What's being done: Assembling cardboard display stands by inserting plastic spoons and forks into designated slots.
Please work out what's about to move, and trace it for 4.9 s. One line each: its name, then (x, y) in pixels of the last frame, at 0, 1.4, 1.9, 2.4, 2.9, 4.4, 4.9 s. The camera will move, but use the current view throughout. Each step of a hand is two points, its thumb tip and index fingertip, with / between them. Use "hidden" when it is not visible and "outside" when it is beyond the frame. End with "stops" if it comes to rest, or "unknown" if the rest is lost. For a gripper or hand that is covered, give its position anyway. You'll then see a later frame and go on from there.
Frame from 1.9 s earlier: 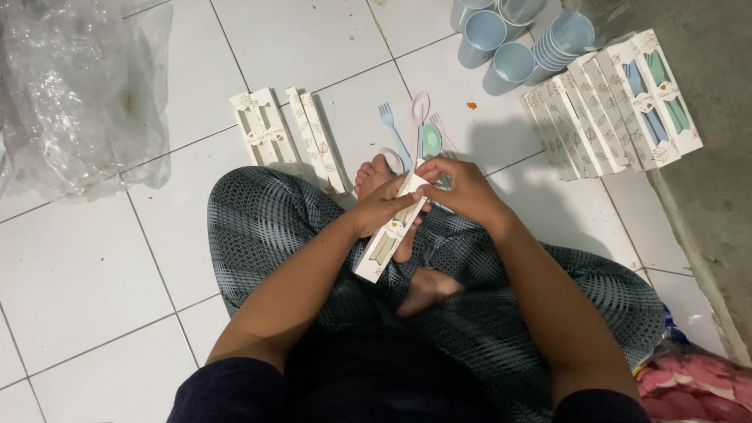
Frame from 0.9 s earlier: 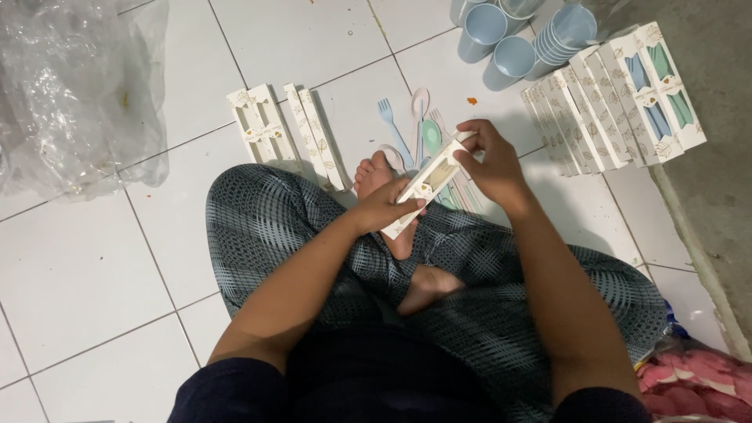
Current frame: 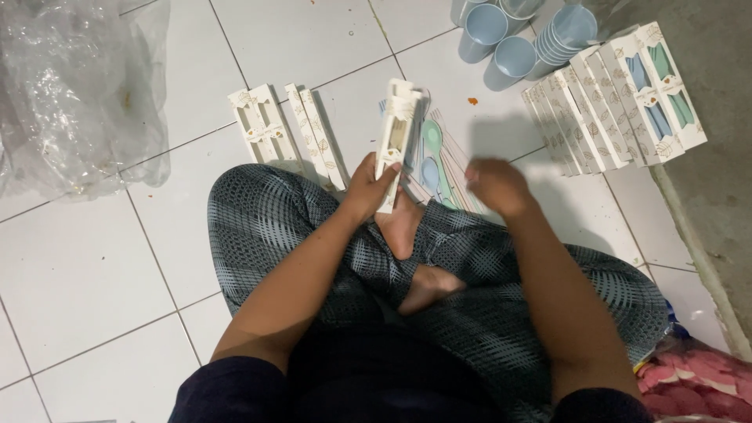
white windowed cardboard box with beige cutlery: (394, 150) (396, 152) (394, 153) (396, 151) (397, 151) (391, 150) (377, 143)
green plastic spoon: (444, 186) (481, 189) (461, 182) (466, 184) (454, 151) (441, 183) (441, 183)
left hand: (403, 163)/(398, 162) (396, 164)/(385, 154) (402, 166)/(383, 151) (401, 165)/(383, 150) (399, 164)/(387, 150) (398, 165)/(393, 161) (386, 156)/(383, 159)
right hand: (471, 182)/(471, 174) (457, 215)/(463, 212) (454, 184)/(458, 174) (480, 185)/(480, 187) (466, 151)/(459, 146) (472, 195)/(473, 196) (484, 188)/(480, 183)

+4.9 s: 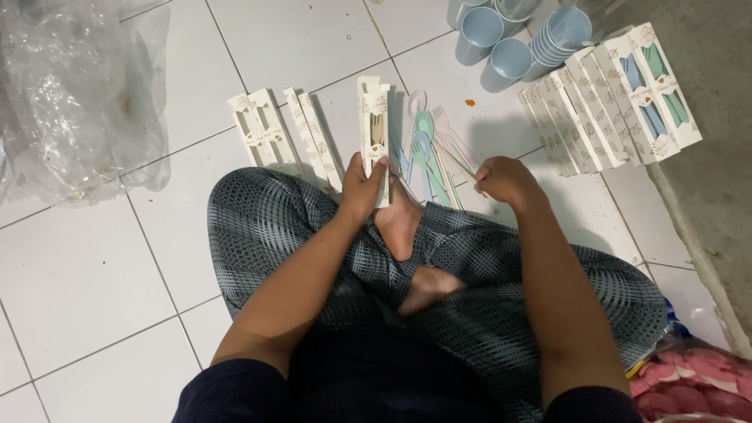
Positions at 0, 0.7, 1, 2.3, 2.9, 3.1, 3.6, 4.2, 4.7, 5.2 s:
white windowed cardboard box with beige cutlery: (375, 145) (374, 144) (373, 144) (426, 188) (426, 190) (426, 192) (425, 192) (424, 190) (400, 161) (394, 155)
beige plastic chopstick: (461, 166) (465, 173) (463, 178) (546, 114) (494, 134) (476, 144) hidden hidden hidden hidden
left hand: (384, 157)/(381, 160) (381, 155)/(379, 159) (381, 156)/(380, 160) (419, 186)/(428, 176) (423, 188)/(424, 205) (423, 188)/(423, 205) (424, 187)/(430, 204) (427, 189)/(428, 207) (402, 156)/(407, 156) (389, 153)/(399, 175)
right hand: (482, 188)/(478, 183) (498, 193)/(491, 193) (494, 193)/(489, 194) (583, 100)/(602, 90) (490, 127)/(501, 117) (475, 137)/(483, 126) (473, 142)/(472, 140) (452, 137)/(448, 148) (469, 155)/(465, 155) (458, 206)/(464, 207)

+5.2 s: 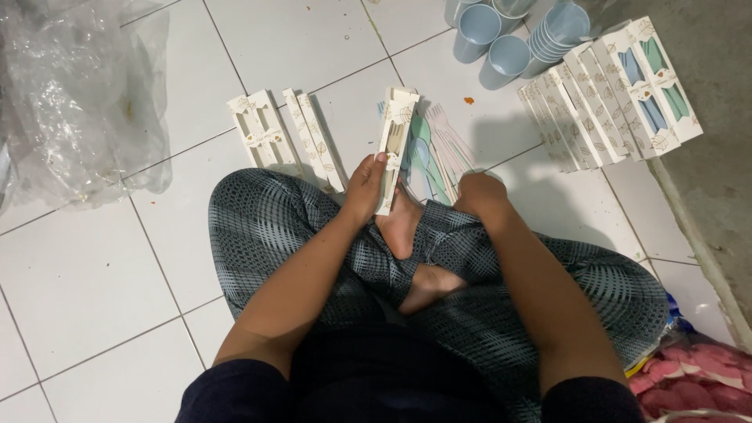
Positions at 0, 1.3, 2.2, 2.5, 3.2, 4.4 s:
white windowed cardboard box with beige cutlery: (392, 153) (400, 157) (426, 190) (425, 191) (423, 188) (428, 173)
beige plastic chopstick: (447, 174) (503, 126) (544, 110) (507, 127) hidden hidden
left hand: (387, 151)/(398, 172) (407, 150)/(408, 153) (422, 188)/(432, 193) (423, 188)/(427, 207) (421, 185)/(425, 198) (428, 197)/(420, 190)
right hand: (458, 203)/(464, 204) (524, 131)/(524, 116) (548, 99)/(581, 75) (512, 111)/(536, 87) (472, 153)/(467, 150) (450, 165)/(456, 148)

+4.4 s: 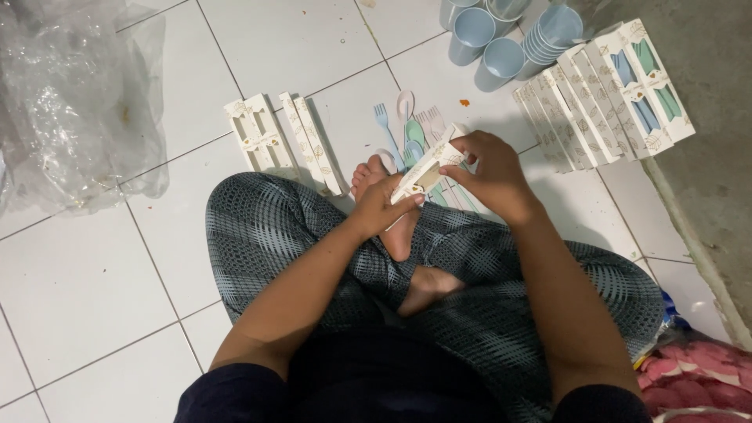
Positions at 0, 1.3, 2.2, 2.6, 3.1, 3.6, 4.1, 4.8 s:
white windowed cardboard box with beige cutlery: (423, 176) (421, 174) (416, 168) (417, 163) (416, 162) (417, 165) (417, 171) (417, 175)
left hand: (424, 200)/(416, 193) (418, 197)/(414, 182) (421, 191)/(413, 181) (417, 191)/(408, 179) (424, 173)/(404, 132) (421, 158)/(415, 130) (417, 167)/(412, 141) (419, 173)/(415, 151)
right hand: (445, 168)/(450, 152) (444, 163)/(447, 145) (436, 158)/(433, 139) (465, 135)/(472, 111) (442, 151)/(453, 125) (441, 151)/(452, 133) (432, 161)/(441, 145) (439, 158)/(447, 136)

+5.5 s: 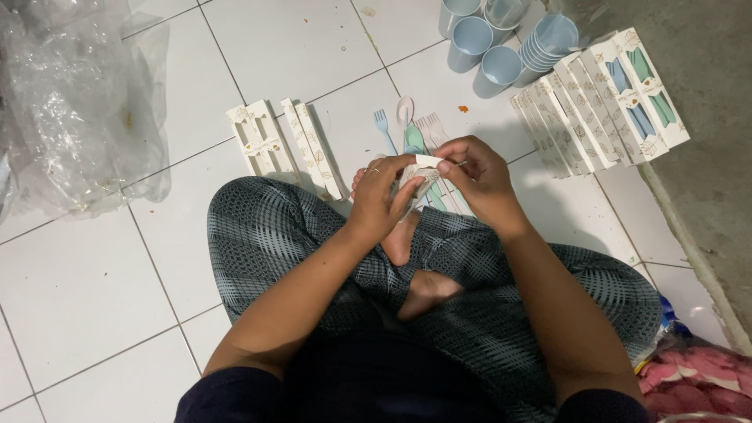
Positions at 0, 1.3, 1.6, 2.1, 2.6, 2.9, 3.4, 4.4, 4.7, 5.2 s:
left hand: (421, 179)/(416, 158) (424, 182)/(422, 158) (424, 184)/(423, 161) (427, 185)/(421, 165) (427, 185)/(417, 162) (428, 185)/(418, 164) (428, 186)/(418, 163) (423, 179)/(428, 162) (424, 181)/(430, 165) (423, 181)/(422, 160)
right hand: (437, 162)/(437, 152) (436, 167)/(439, 160) (440, 165)/(439, 161) (431, 169)/(426, 165) (436, 167)/(430, 167) (441, 169)/(431, 170) (443, 167)/(433, 171) (441, 172)/(437, 164) (438, 175)/(437, 161) (431, 177)/(435, 161)

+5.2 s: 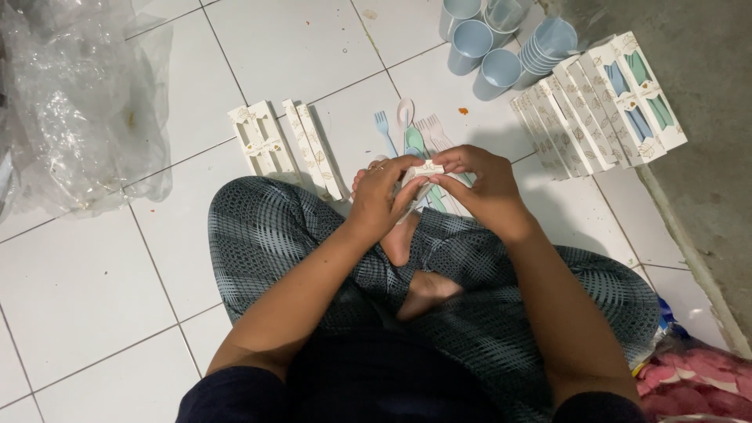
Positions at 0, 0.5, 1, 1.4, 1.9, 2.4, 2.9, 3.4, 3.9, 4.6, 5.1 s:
white windowed cardboard box with beige cutlery: (416, 187) (410, 186) (390, 165) (395, 162) (397, 162) (397, 163) (416, 146) (688, 60) (664, 88) (657, 87) (657, 87)
left hand: (423, 181)/(422, 160) (414, 177)/(411, 149) (349, 139)/(339, 128) (354, 143)/(340, 138) (358, 146)/(340, 142) (359, 147)/(341, 143) (355, 148)/(354, 147) (346, 145)/(349, 142) (290, 131)/(291, 127) (325, 148)/(297, 132) (334, 156)/(306, 144)
right hand: (431, 177)/(435, 162) (432, 172)/(428, 151) (428, 174)/(414, 163) (422, 202)/(421, 159) (427, 194)/(427, 161) (426, 197)/(426, 164) (458, 171)/(458, 134) (683, 126)/(717, 107) (670, 136)/(686, 125) (678, 106)/(708, 100) (565, 106)/(580, 95)

